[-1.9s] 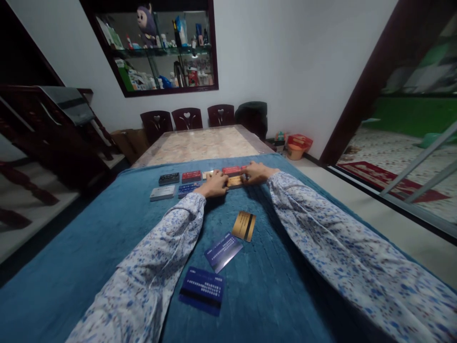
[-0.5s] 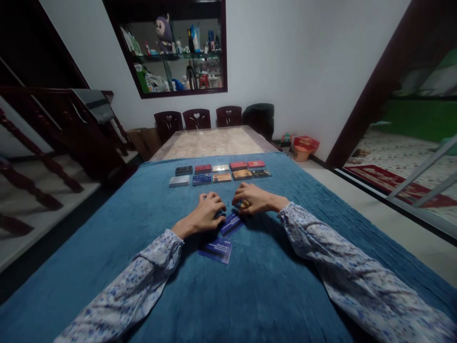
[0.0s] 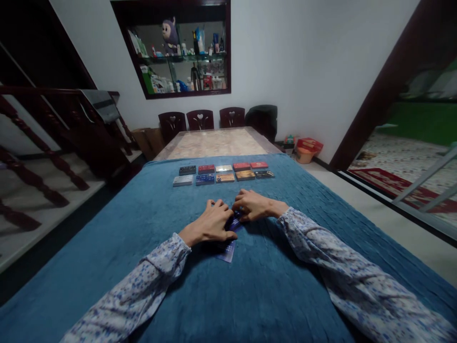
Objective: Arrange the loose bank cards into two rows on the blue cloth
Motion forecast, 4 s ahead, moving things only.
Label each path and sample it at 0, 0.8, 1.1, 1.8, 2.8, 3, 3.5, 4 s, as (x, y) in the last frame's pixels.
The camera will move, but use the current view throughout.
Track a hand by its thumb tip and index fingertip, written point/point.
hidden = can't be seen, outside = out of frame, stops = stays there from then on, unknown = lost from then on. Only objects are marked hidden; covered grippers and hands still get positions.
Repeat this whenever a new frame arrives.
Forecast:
blue bank card: (233, 222) (224, 214) (223, 210) (221, 203) (222, 202) (221, 202) (218, 201) (209, 189)
left hand: (236, 236)/(231, 223) (221, 221)/(222, 215) (217, 210)/(218, 214) (210, 205)/(215, 200) (213, 211)/(217, 197) (212, 211)/(216, 197) (210, 208)/(214, 197) (202, 197)/(206, 187)
right hand: (240, 221)/(235, 216) (235, 220)/(228, 212) (232, 209)/(228, 209) (233, 202)/(227, 197) (233, 209)/(228, 195) (232, 210)/(228, 196) (229, 209)/(227, 195) (220, 196)/(216, 186)

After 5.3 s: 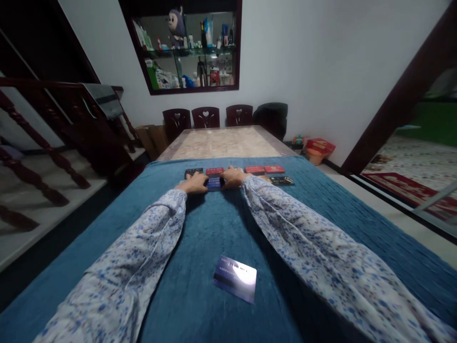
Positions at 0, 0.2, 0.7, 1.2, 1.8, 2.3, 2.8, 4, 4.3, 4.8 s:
gold bank card: (268, 223) (268, 223) (268, 223) (268, 223) (268, 223) (268, 223) (268, 223) (267, 221) (266, 218) (262, 209)
left hand: (207, 189)/(210, 185) (206, 190)/(209, 185) (206, 190)/(210, 185) (206, 192)/(210, 179) (209, 186)/(213, 182) (223, 196)/(225, 200) (237, 207)/(241, 210) (264, 234)/(258, 226) (257, 226)/(259, 227) (250, 207)/(256, 206)
right hand: (222, 190)/(221, 182) (223, 190)/(222, 183) (223, 189)/(222, 182) (225, 190)/(222, 182) (237, 183)/(237, 185) (258, 191)/(257, 194) (276, 207)/(272, 209) (274, 224)/(265, 217) (272, 218)/(266, 215) (273, 205)/(266, 204)

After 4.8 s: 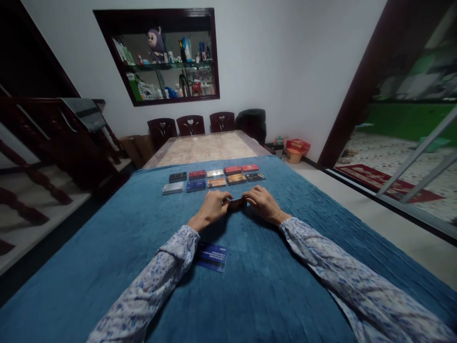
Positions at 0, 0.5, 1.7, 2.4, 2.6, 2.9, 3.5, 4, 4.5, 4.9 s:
gold bank card: (237, 203) (234, 202) (235, 201) (237, 205) (236, 205) (237, 202) (236, 180) stops
left hand: (227, 202)/(233, 201) (224, 209)/(228, 202) (225, 211)/(228, 201) (229, 214)/(229, 208) (229, 215)/(228, 210) (229, 214)/(227, 209) (229, 190)/(229, 184) (228, 184)/(229, 180) stops
right hand: (246, 198)/(241, 198) (244, 205)/(238, 194) (243, 208)/(237, 193) (241, 210)/(237, 197) (242, 212)/(238, 198) (242, 209)/(240, 200) (245, 183)/(242, 180) (245, 180)/(240, 176) (246, 182)/(239, 178) (246, 183)/(240, 180)

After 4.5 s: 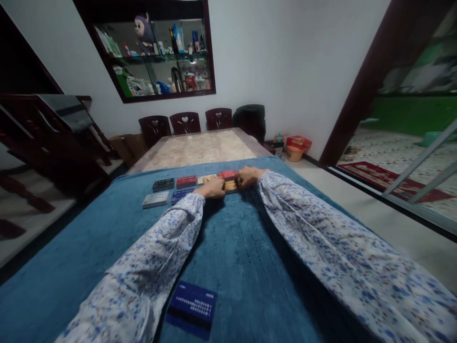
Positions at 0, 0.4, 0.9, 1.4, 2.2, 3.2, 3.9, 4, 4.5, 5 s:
blue bank card: (191, 309) (191, 309) (191, 309) (191, 309) (191, 309) (191, 309) (188, 311) (188, 311) (189, 279) (192, 260)
left hand: (221, 193)/(223, 190) (221, 192)/(223, 190) (220, 194)/(225, 191) (223, 194)/(224, 187) (206, 206)/(215, 200) (185, 249)/(197, 246) (185, 321)/(198, 289) (184, 317)/(196, 288) (185, 287)/(190, 267) (184, 264)/(189, 260)
right hand: (243, 190)/(236, 184) (243, 190)/(236, 187) (244, 190)/(236, 186) (240, 191)/(235, 182) (232, 195)/(232, 198) (215, 248)/(212, 245) (202, 307)/(204, 274) (202, 319)/(204, 277) (210, 283)/(204, 260) (203, 255)/(208, 250)

